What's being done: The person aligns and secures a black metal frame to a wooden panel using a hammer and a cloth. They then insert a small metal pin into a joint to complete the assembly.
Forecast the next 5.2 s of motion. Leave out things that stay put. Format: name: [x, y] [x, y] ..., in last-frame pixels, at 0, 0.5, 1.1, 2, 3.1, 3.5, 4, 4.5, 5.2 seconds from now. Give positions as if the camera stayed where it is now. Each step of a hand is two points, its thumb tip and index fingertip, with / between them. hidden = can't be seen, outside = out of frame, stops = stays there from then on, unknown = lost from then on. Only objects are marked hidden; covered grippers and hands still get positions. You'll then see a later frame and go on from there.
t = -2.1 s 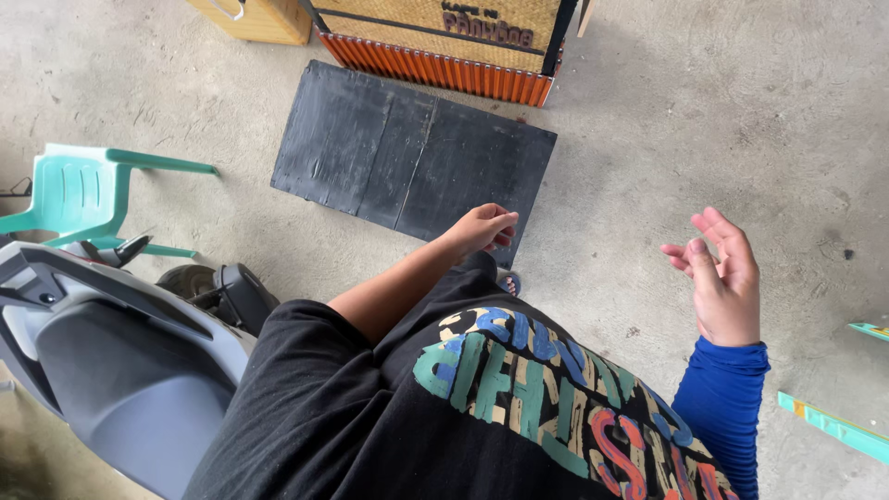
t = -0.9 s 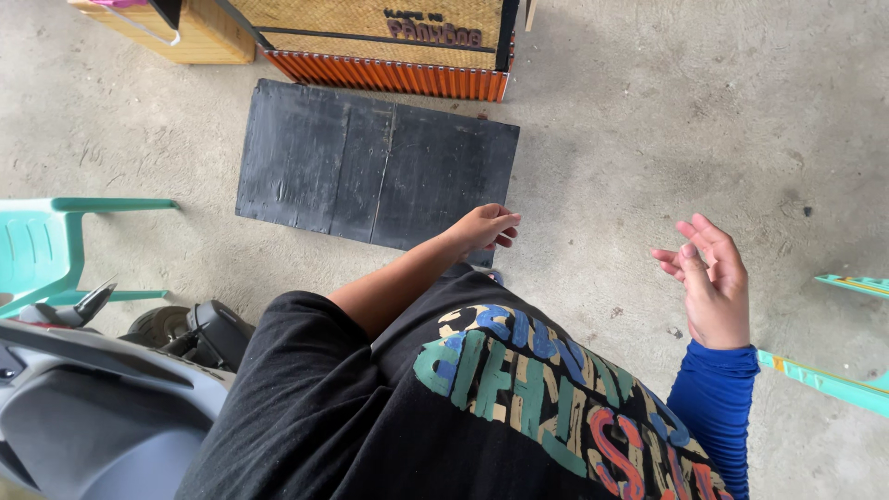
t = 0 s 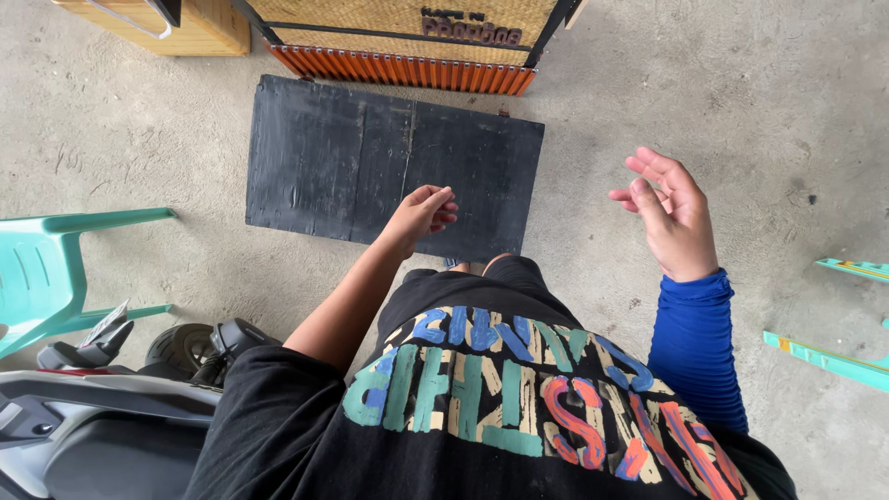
black wooden kiosk counter with woven front: [403, 35] [403, 35] [403, 35] [403, 35] [403, 35] [403, 35] [403, 35] outside outside
left hand: [446, 190]/[450, 201] [444, 183]/[448, 194] [452, 179]/[455, 189] [611, 5]/[629, 20] [549, 33]/[561, 18] [543, 46]/[550, 19] [541, 25]/[527, 27] [556, 14]/[549, 18] [551, 5]/[587, 13]
right hand: [638, 182]/[639, 151] [635, 171]/[638, 141] [649, 151]/[651, 119] outside outside outside outside outside outside

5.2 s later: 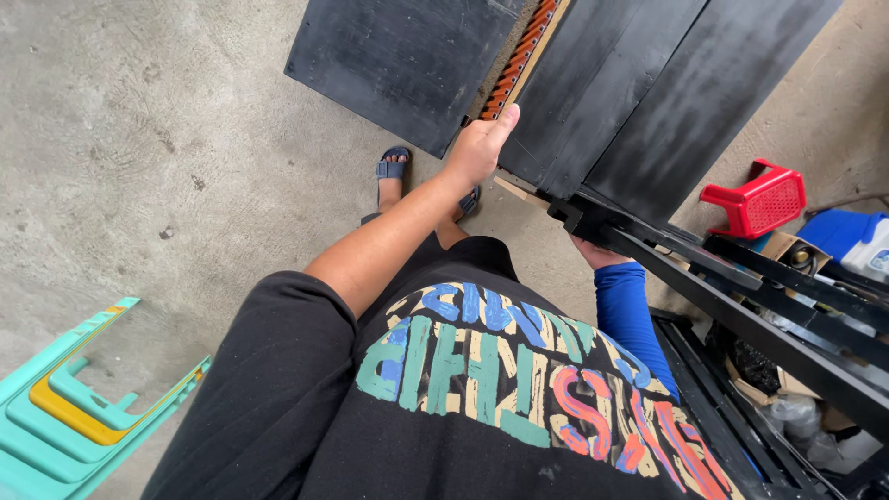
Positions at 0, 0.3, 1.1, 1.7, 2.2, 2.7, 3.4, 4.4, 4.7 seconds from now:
black wooden kiosk counter with woven front: [642, 111] [666, 88] [735, 62] [761, 45] [765, 10] [753, 1] [765, 14] [661, 95] [657, 94]
left hand: [514, 108]/[492, 155] [521, 109]/[501, 159] [589, 50]/[552, 117] outside/[588, 17] outside outside outside [545, 83]/[517, 139] [534, 96]/[507, 149]
right hand: [624, 214]/[601, 199] [625, 209]/[602, 198] [669, 195]/[635, 188] [738, 160]/[671, 147] [734, 137]/[688, 117] [720, 136]/[678, 112] [751, 152]/[704, 131] [657, 210]/[612, 190] [640, 209]/[604, 191]

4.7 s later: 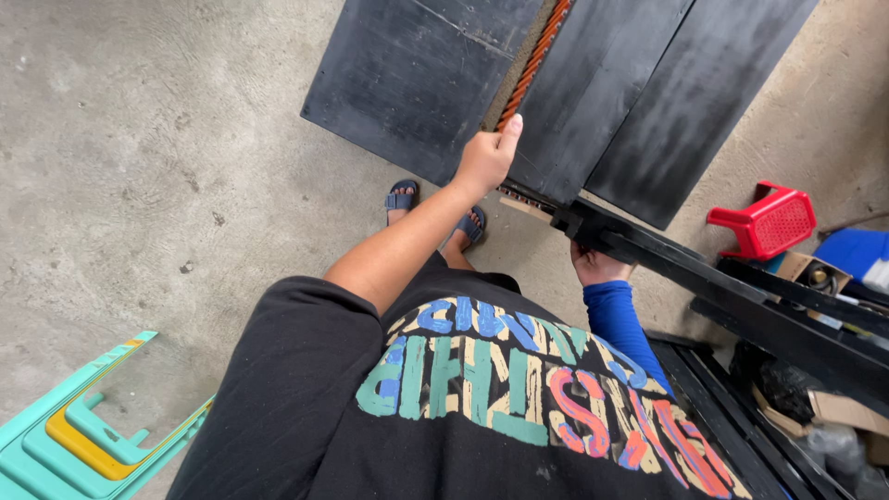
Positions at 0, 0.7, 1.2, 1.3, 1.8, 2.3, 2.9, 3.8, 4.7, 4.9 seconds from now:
black wooden kiosk counter with woven front: [639, 108] [611, 119] [602, 91] stops
left hand: [523, 114]/[501, 165] [513, 101]/[492, 146] [475, 137]/[462, 113] [460, 170]/[454, 149] [541, 256]/[538, 252] [684, 323]/[676, 322] [801, 283]/[786, 286] [808, 119]/[807, 125] outside outside
right hand: [637, 221]/[601, 206] [614, 223]/[580, 217] [601, 270]/[582, 259] [587, 272]/[571, 262] [629, 319]/[619, 301] [789, 466]/[775, 445] outside outside outside outside

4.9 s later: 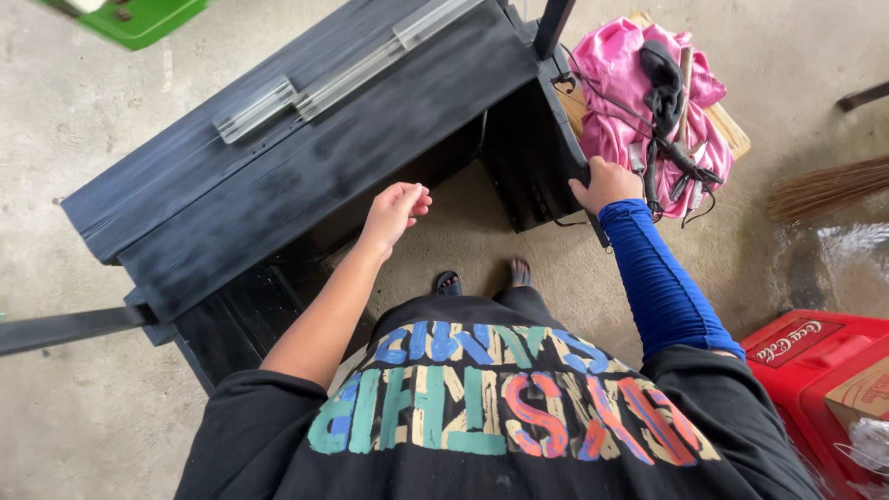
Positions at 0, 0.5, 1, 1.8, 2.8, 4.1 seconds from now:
black hinged side panel: [545, 153] [504, 169] [495, 180] [526, 155] [570, 125] [570, 125]
left hand: [416, 186]/[424, 195] outside outside outside [392, 165]/[396, 165] [536, 134]/[502, 129]
right hand: [568, 180]/[594, 172] [555, 198]/[577, 202] [550, 203]/[568, 212] [580, 191]/[599, 196] [551, 42]/[542, 57] [574, 97]/[569, 79]

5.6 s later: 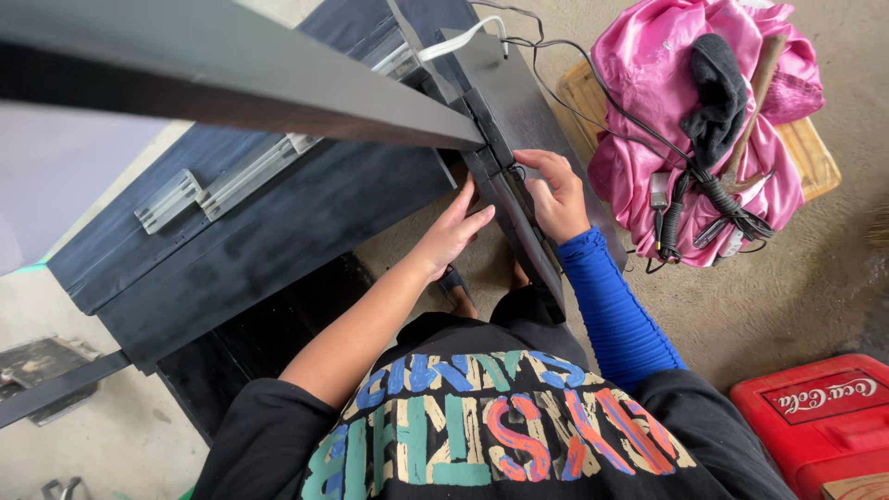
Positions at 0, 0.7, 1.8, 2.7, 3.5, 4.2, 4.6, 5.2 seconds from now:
left hand: [492, 209]/[473, 169] [476, 190]/[475, 175] [449, 175]/[465, 191] [452, 175]/[482, 178] [447, 177]/[476, 180] [448, 177]/[475, 183] [448, 178]/[475, 184] [434, 179]/[460, 189]
right hand: [534, 184]/[520, 157] [540, 181]/[524, 157] [522, 172]/[510, 151] [474, 150]/[498, 116] [465, 147]/[493, 117] [469, 179]/[510, 109] [510, 143]/[505, 114] [563, 141]/[531, 128]

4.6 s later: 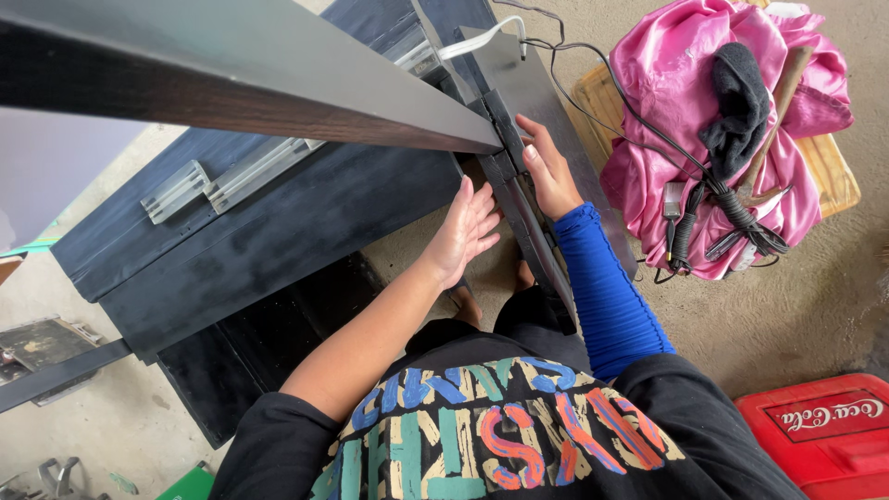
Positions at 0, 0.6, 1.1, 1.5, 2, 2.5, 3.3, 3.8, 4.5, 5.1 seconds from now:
left hand: [462, 180]/[488, 187] [447, 181]/[472, 191] [445, 191]/[450, 201] [449, 196]/[448, 204] [458, 195]/[459, 194] [471, 263]/[484, 250] [357, 468]/[379, 466] outside/[370, 497] outside outside
right hand: [526, 147]/[522, 116] [580, 147]/[547, 131] [552, 167]/[514, 169] [543, 171]/[509, 174] [547, 174]/[519, 170] [600, 214]/[571, 209] [376, 479]/[368, 470] outside outside [94, 451]/[90, 443]

